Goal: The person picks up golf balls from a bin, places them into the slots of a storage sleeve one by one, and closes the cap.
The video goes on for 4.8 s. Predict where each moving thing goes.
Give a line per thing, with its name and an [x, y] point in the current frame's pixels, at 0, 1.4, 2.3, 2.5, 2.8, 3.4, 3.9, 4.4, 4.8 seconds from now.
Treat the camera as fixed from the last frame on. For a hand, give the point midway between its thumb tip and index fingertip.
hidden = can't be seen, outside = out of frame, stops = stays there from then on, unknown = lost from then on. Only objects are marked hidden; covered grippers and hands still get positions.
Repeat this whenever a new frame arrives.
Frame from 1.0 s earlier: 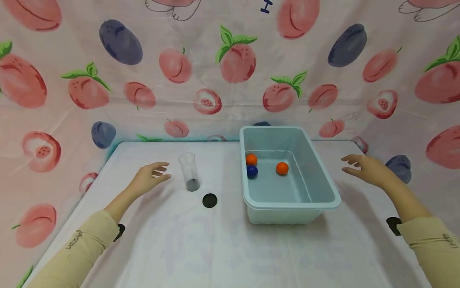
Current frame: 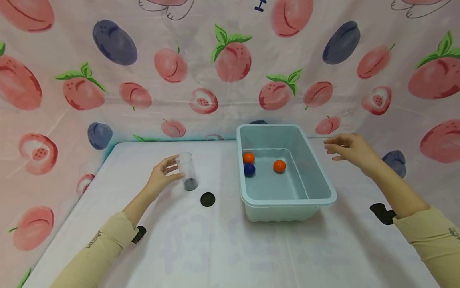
right hand: [325, 145] [278, 145] [253, 138] [253, 139] [252, 144] [251, 153] [251, 159] [251, 165] [249, 172]

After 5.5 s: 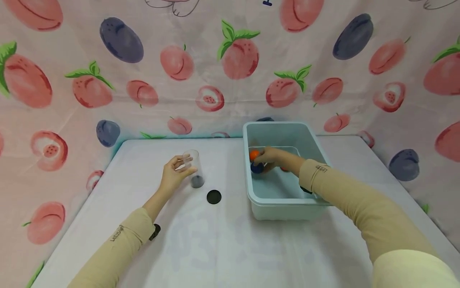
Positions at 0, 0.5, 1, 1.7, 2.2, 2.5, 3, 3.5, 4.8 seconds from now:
clear plastic storage sleeve: [195, 169] [194, 169] [197, 168] [208, 162] [211, 159] [215, 159] [221, 158] [222, 157] [215, 162]
blue golf ball: [257, 167] [258, 161] [260, 153] [260, 143] [260, 138] [255, 136] [247, 140] [241, 142] [209, 173]
left hand: [195, 163] [196, 162] [199, 160] [212, 153] [218, 149] [222, 150] [229, 150] [230, 149] [222, 151]
right hand: [256, 163] [258, 156] [260, 150] [263, 139] [263, 131] [259, 129] [251, 132] [244, 134] [255, 136]

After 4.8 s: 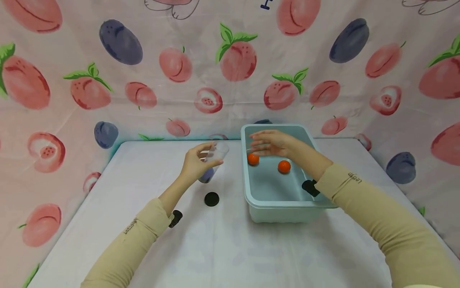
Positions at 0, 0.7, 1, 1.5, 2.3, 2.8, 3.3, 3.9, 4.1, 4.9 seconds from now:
clear plastic storage sleeve: [213, 163] [205, 167] [201, 168] [199, 171] [194, 172] [194, 174] [197, 175] [202, 174] [205, 174] [215, 168]
blue golf ball: [207, 174] [201, 178] [198, 180] [197, 181] [194, 182] [193, 185] [197, 186] [202, 185] [204, 185] [213, 178]
orange golf ball: [253, 159] [253, 159] [253, 159] [253, 159] [253, 159] [253, 160] [253, 161] [254, 156] [256, 157] [261, 153]
left hand: [220, 152] [210, 158] [206, 160] [201, 163] [196, 165] [197, 166] [201, 167] [205, 166] [208, 166] [218, 159]
right hand: [253, 137] [256, 139] [256, 141] [254, 148] [260, 153] [255, 155] [254, 156] [255, 155] [258, 154] [262, 151]

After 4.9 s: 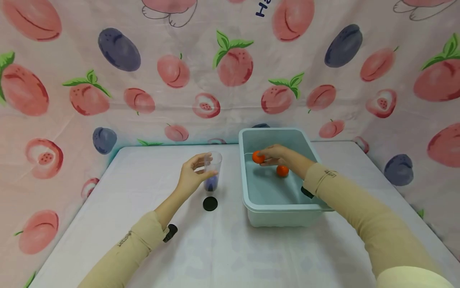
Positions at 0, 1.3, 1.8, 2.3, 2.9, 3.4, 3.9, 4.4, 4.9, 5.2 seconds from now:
clear plastic storage sleeve: [213, 172] [220, 165] [223, 166] [225, 168] [225, 170] [221, 170] [220, 171] [219, 171] stops
blue golf ball: [211, 182] [217, 176] [219, 176] [220, 179] [220, 181] [217, 182] [215, 183] stops
orange golf ball: [258, 157] [255, 146] [246, 145] [239, 147] [224, 170] [221, 171] [218, 172] stops
left hand: [216, 163] [225, 155] [228, 155] [231, 157] [231, 158] [228, 159] [226, 159] [225, 160] stops
right hand: [260, 155] [260, 142] [250, 140] [243, 141] [250, 140] [256, 140] [264, 138] [272, 138] [274, 145] [276, 147]

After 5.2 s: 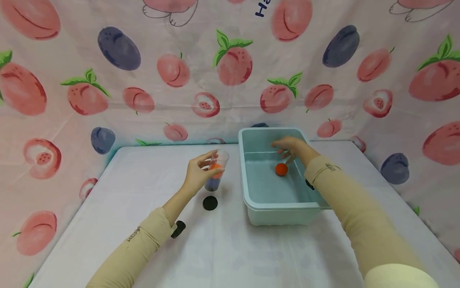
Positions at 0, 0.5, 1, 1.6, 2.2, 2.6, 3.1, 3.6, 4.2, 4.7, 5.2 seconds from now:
clear plastic storage sleeve: [216, 170] [217, 171] [219, 170] [216, 171] [215, 171] [216, 171] [219, 171] [221, 172] [222, 173] [222, 174] [227, 173]
blue golf ball: [213, 182] [214, 183] [216, 182] [212, 183] [211, 183] [212, 183] [216, 184] [217, 185] [219, 186] [219, 186] [223, 185]
orange golf ball: [216, 170] [216, 171] [219, 171] [215, 171] [214, 171] [215, 171] [219, 172] [220, 173] [221, 173] [222, 174] [226, 174]
orange golf ball: [281, 170] [281, 170] [275, 170] [254, 176] [253, 175] [257, 166] [259, 153] [261, 148] [257, 150] [248, 149] [237, 152]
right hand: [275, 145] [283, 155] [272, 162] [253, 173] [250, 172] [254, 164] [256, 151] [259, 145] [255, 145] [247, 144] [238, 142]

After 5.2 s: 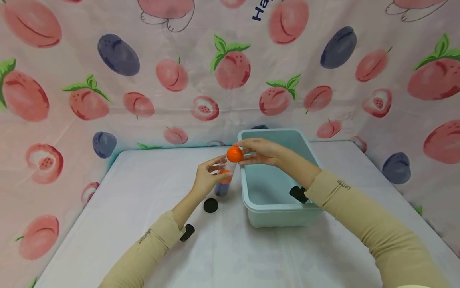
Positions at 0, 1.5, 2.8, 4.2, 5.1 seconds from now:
clear plastic storage sleeve: [226, 175] [216, 179] [198, 180] [185, 190] [185, 190]
blue golf ball: [222, 187] [213, 193] [198, 193] [187, 200] [187, 200]
orange golf ball: [226, 176] [216, 181] [198, 181] [185, 191] [185, 191]
orange golf ball: [234, 154] [219, 169] [199, 170] [182, 181] [181, 181]
left hand: [230, 164] [221, 167] [202, 169] [186, 180] [185, 184]
right hand: [237, 145] [221, 174] [207, 208] [211, 202] [210, 202]

